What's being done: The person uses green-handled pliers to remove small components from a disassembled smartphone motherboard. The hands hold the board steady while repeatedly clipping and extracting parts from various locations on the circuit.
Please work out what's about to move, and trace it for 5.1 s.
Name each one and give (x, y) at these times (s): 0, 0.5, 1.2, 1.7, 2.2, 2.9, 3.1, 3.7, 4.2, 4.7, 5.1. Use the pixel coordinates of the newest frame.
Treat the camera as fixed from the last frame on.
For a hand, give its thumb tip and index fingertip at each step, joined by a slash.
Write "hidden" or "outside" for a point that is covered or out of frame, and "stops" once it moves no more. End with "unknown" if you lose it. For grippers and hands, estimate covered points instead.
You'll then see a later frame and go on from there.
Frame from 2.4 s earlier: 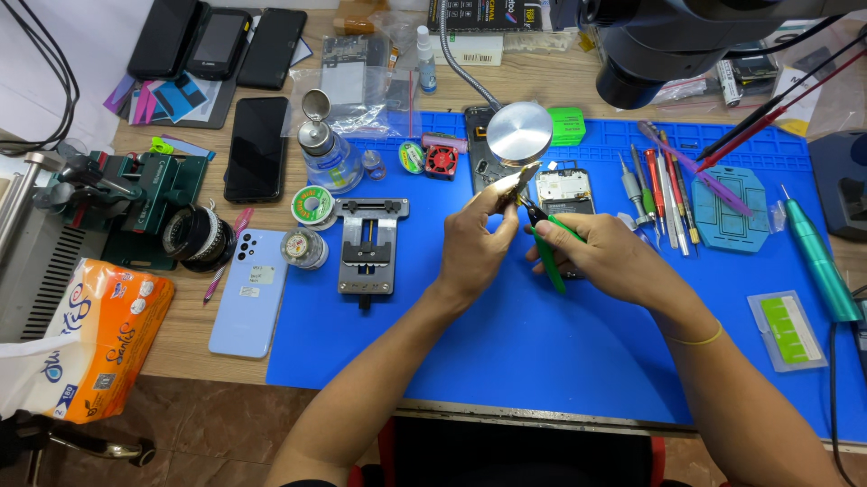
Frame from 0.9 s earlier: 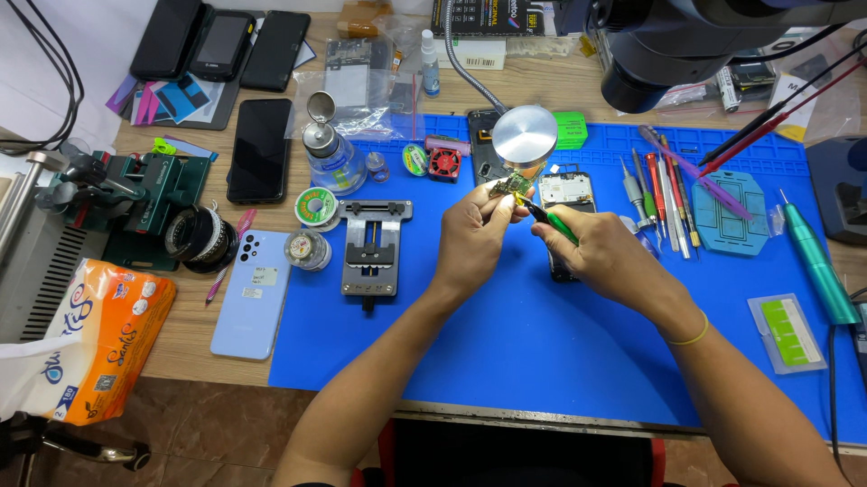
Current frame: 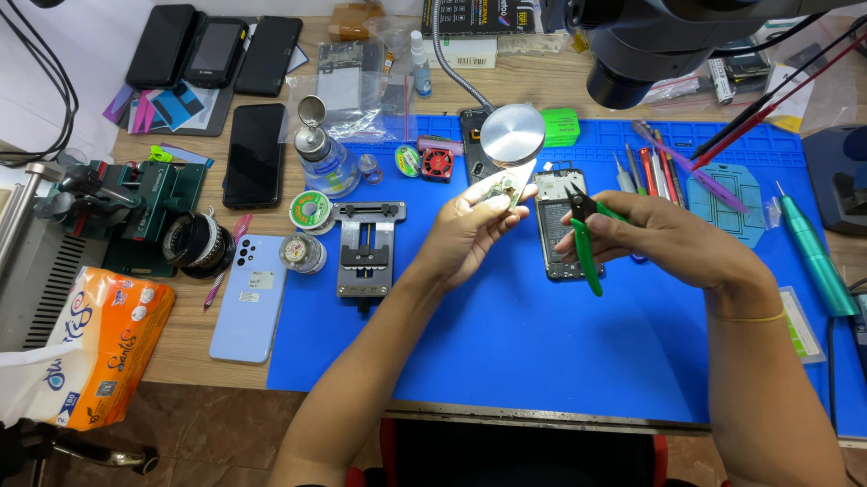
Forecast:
green-handled pliers: (585, 226) (595, 228) (607, 200) (605, 202) (604, 193) (575, 205) (567, 212) (563, 216) (568, 219) (588, 202) (560, 216)
small green smartphone motherboard: (501, 191) (515, 192) (494, 184) (497, 187) (488, 184) (503, 196) (506, 200) (516, 206) (521, 212) (507, 203) (504, 198)
left hand: (506, 201)/(518, 178) (509, 207)/(521, 180) (506, 196)/(501, 164) (484, 183)/(492, 175) (492, 185)/(486, 169) (497, 197)/(514, 180) (503, 202)/(520, 188) (515, 208)/(529, 191) (515, 214)/(528, 187) (505, 206)/(521, 201) (512, 207)/(506, 181)
right hand: (583, 220)/(561, 236) (597, 227)/(580, 238) (606, 192)/(586, 213) (584, 206)/(590, 197) (601, 192)/(572, 179) (583, 225)/(571, 179) (578, 226)/(565, 183) (574, 226)/(560, 182) (573, 229)/(555, 199) (595, 222)/(580, 174) (543, 220)/(549, 193)

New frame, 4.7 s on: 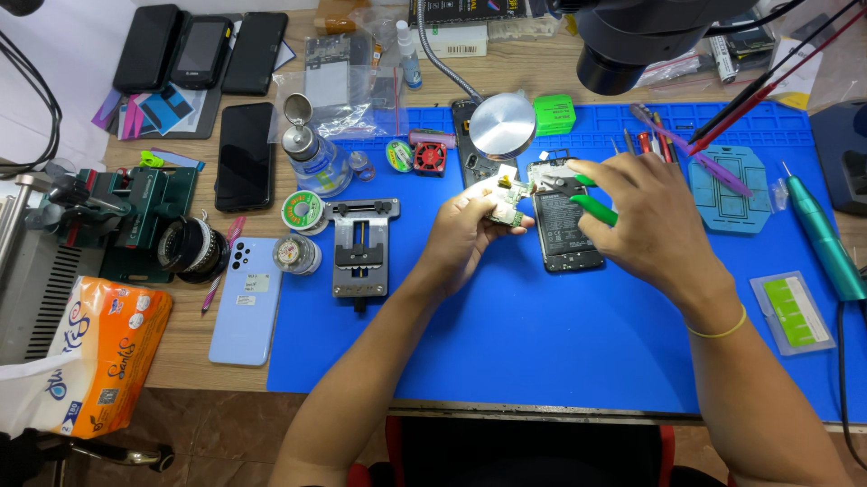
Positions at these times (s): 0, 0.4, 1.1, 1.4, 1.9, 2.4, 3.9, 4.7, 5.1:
green-handled pliers: (584, 193) (555, 210) (543, 213) (542, 214) (542, 214) (540, 214) (559, 216) (553, 205) (549, 206)
left hand: (499, 201)/(515, 195) (505, 202)/(500, 175) (511, 201)/(512, 179) (513, 201)/(515, 180) (513, 202)/(515, 180) (513, 202)/(515, 178) (501, 210)/(509, 171) (504, 196)/(500, 165) (510, 197)/(503, 166)
right hand: (591, 214)/(574, 165) (537, 215)/(543, 186) (525, 215)/(533, 194) (526, 214)/(534, 192) (528, 215)/(534, 193) (528, 214)/(532, 193) (542, 221)/(539, 212) (537, 210)/(542, 182) (533, 209)/(539, 183)

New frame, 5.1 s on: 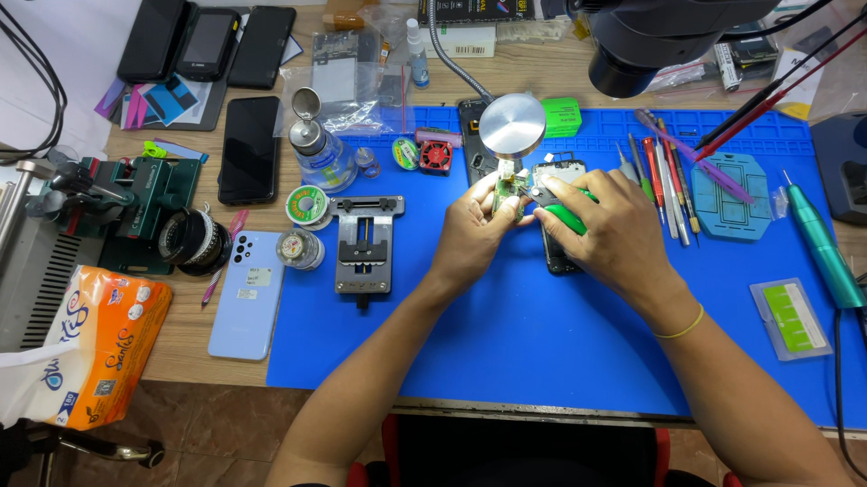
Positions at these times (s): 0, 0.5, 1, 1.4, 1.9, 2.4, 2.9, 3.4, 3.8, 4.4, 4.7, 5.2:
left hand: (520, 197)/(513, 166) (522, 198)/(515, 165) (501, 198)/(503, 175) (507, 203)/(512, 177) (510, 203)/(513, 179) (515, 205)/(518, 183) (513, 201)/(516, 182) (512, 199)/(514, 181) (512, 201)/(514, 183) (518, 206)/(524, 186) (516, 206)/(521, 187) (514, 200)/(517, 183)
right hand: (542, 210)/(548, 184) (544, 211)/(549, 189) (551, 205)/(558, 176) (545, 212)/(548, 185) (549, 212)/(548, 189) (556, 217)/(549, 199) (549, 211)/(549, 187) (547, 210)/(545, 187) (550, 215)/(547, 192) (555, 221)/(545, 205) (556, 218)/(551, 194) (548, 208)/(550, 185)

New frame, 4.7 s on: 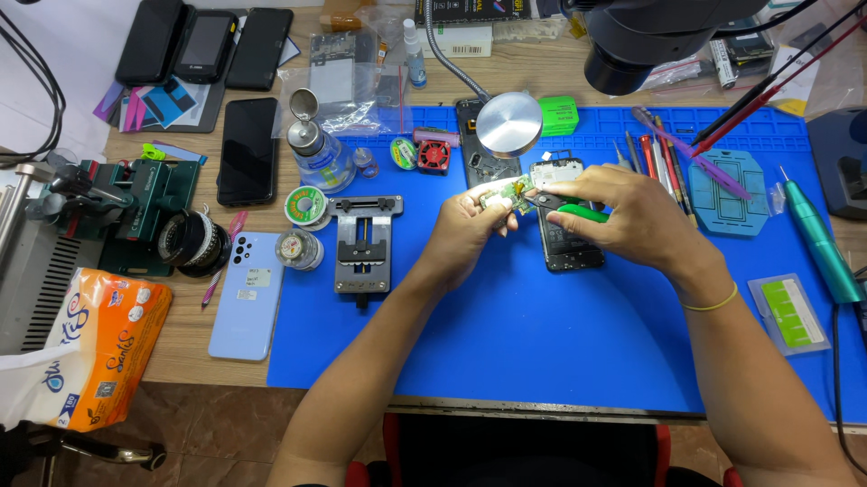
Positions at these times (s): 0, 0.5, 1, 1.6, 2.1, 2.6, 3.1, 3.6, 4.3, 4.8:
green-handled pliers: (570, 207) (560, 204) (559, 207) (566, 213) (566, 207) (562, 207) (557, 213) (567, 213) (566, 230) (578, 205)
left hand: (512, 204)/(518, 185) (511, 198)/(513, 181) (509, 200)/(512, 179) (512, 209)/(517, 183) (506, 198)/(509, 184) (509, 199)/(509, 185) (518, 193)/(520, 170) (524, 205)/(530, 182) (525, 214)/(536, 195) (503, 206)/(508, 175)
right hand: (553, 215)/(547, 191) (544, 205)/(546, 183) (547, 211)/(544, 192) (550, 218)/(540, 207) (552, 212)/(550, 187) (545, 209)/(547, 186) (541, 218)/(540, 195) (558, 219)/(545, 227) (561, 220)/(564, 255) (564, 218)/(557, 200)

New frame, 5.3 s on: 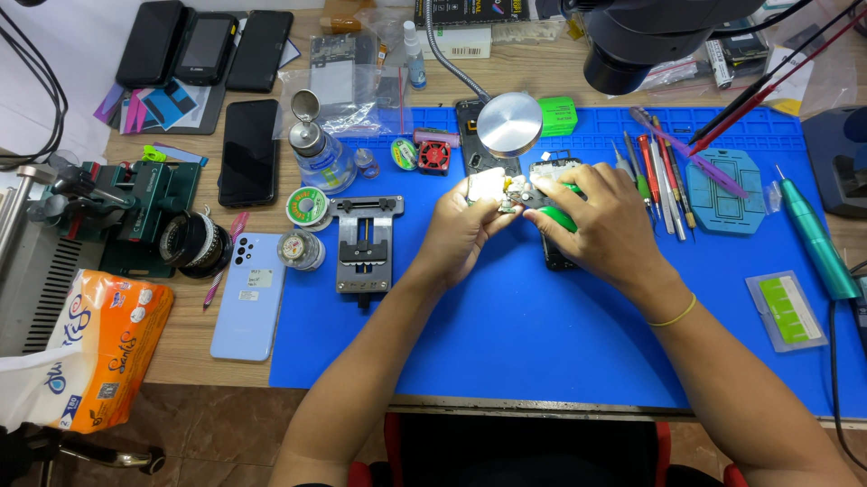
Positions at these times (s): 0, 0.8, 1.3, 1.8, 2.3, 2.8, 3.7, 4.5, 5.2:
green-handled pliers: (553, 208) (553, 199) (550, 196) (548, 201) (568, 201) (564, 197) (555, 199) (567, 198) (577, 188)
small green smartphone motherboard: (496, 189) (490, 182) (495, 183) (498, 188) (510, 201) (504, 193) (503, 195) (511, 202) (496, 189)
left hand: (503, 201)/(500, 174) (492, 188)/(485, 175) (503, 191)/(504, 166) (507, 195)/(511, 169) (522, 205)/(524, 182) (510, 193)/(516, 171) (513, 198)/(511, 173) (522, 206)/(521, 183) (497, 197)/(494, 176)
right hand: (532, 210)/(539, 185) (529, 201)/(543, 173) (529, 198)/(544, 171) (527, 200)/(537, 182) (553, 199)/(550, 202) (541, 200)/(554, 173) (534, 203)/(547, 188) (554, 205)/(559, 204) (549, 203)/(564, 168)

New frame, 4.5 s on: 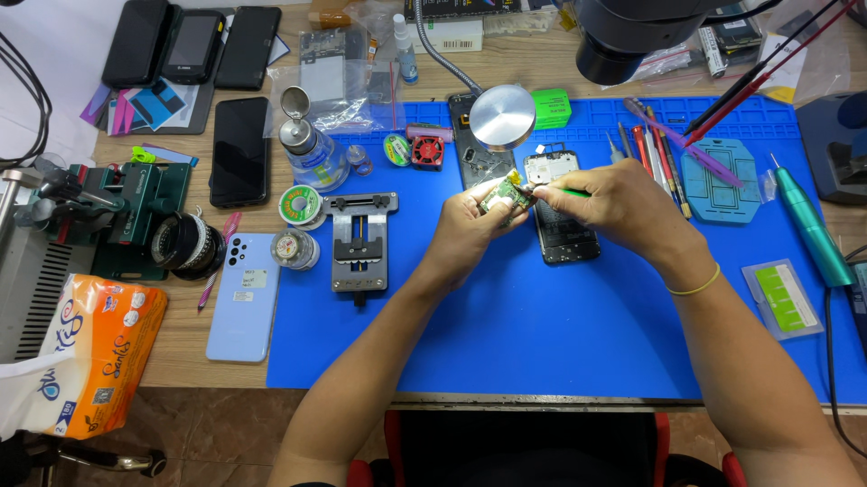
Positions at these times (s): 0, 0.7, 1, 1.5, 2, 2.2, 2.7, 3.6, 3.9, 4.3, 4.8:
green-handled pliers: (561, 191) (571, 180) (568, 185) (551, 187) (554, 190) (566, 191) (557, 202) (554, 202) (549, 205) (549, 207) (555, 200)
small green smartphone motherboard: (505, 196) (490, 183) (510, 195) (501, 196) (513, 190) (501, 177) (504, 171) (515, 179) (509, 183) (506, 186) (500, 178)
left hand: (516, 200)/(515, 176) (491, 191)/(487, 170) (508, 201)/(504, 178) (516, 199)/(506, 169) (501, 176)/(513, 160) (488, 166)/(498, 156) (510, 182)/(494, 150) (539, 202)/(515, 158) (530, 199)/(509, 160) (529, 203)/(508, 162) (525, 192)/(503, 158)
right hand: (547, 198)/(553, 197) (543, 196)/(557, 160) (544, 197)/(543, 175) (532, 206)/(532, 193) (538, 205)/(537, 200) (545, 198)/(552, 175) (547, 212)/(547, 177) (541, 208)/(537, 194) (535, 211)/(535, 193) (537, 214)/(534, 203) (543, 214)/(545, 186)

